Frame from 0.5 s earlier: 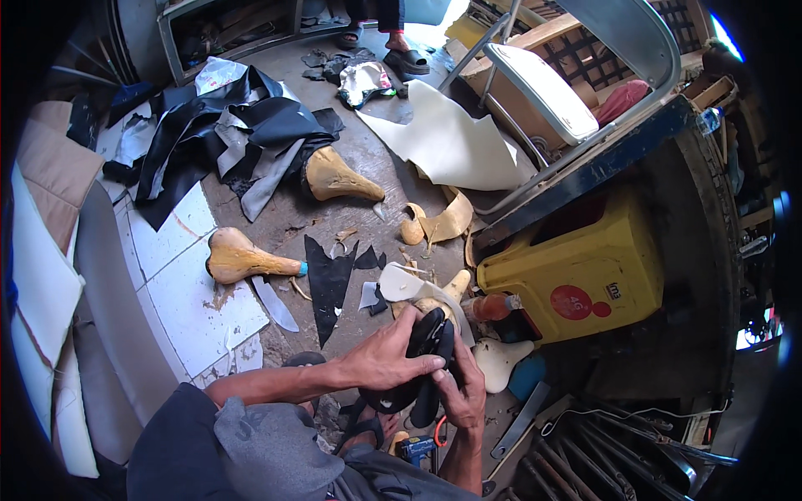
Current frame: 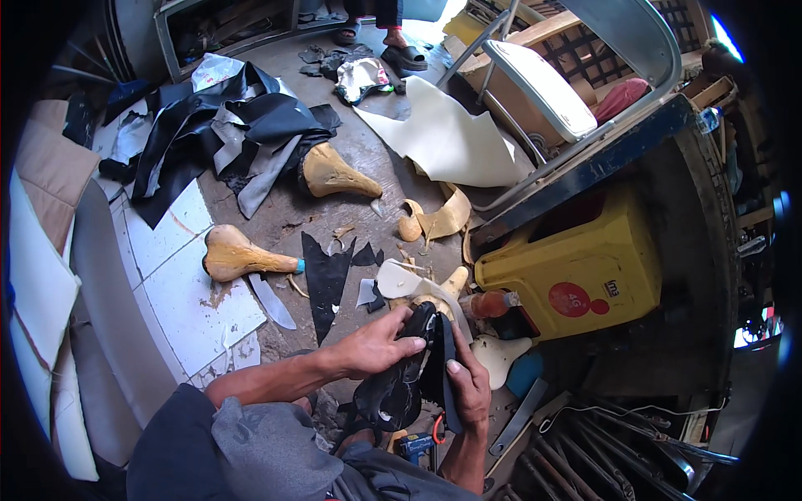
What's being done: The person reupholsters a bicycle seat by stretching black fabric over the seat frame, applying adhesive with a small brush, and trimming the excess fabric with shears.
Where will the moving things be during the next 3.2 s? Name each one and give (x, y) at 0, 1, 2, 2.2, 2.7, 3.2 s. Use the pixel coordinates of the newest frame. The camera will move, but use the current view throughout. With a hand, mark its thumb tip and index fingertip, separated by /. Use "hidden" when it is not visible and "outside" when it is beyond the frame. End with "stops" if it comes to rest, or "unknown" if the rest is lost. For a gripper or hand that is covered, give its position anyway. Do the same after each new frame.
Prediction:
black fabric-covered bicycle seat: (403, 373) (402, 361) (402, 351) (401, 337) (433, 348) (435, 350)
left hand: (423, 344)/(422, 324) (441, 341)/(412, 317) (393, 313)/(396, 303) (359, 304)/(362, 276) (412, 370)/(413, 304) (429, 378)/(398, 344)
right hand: (450, 365)/(451, 327) (415, 364)/(436, 329) (453, 332)/(442, 320) (458, 340)/(443, 324) (450, 352)/(484, 333) (468, 329)/(468, 336)

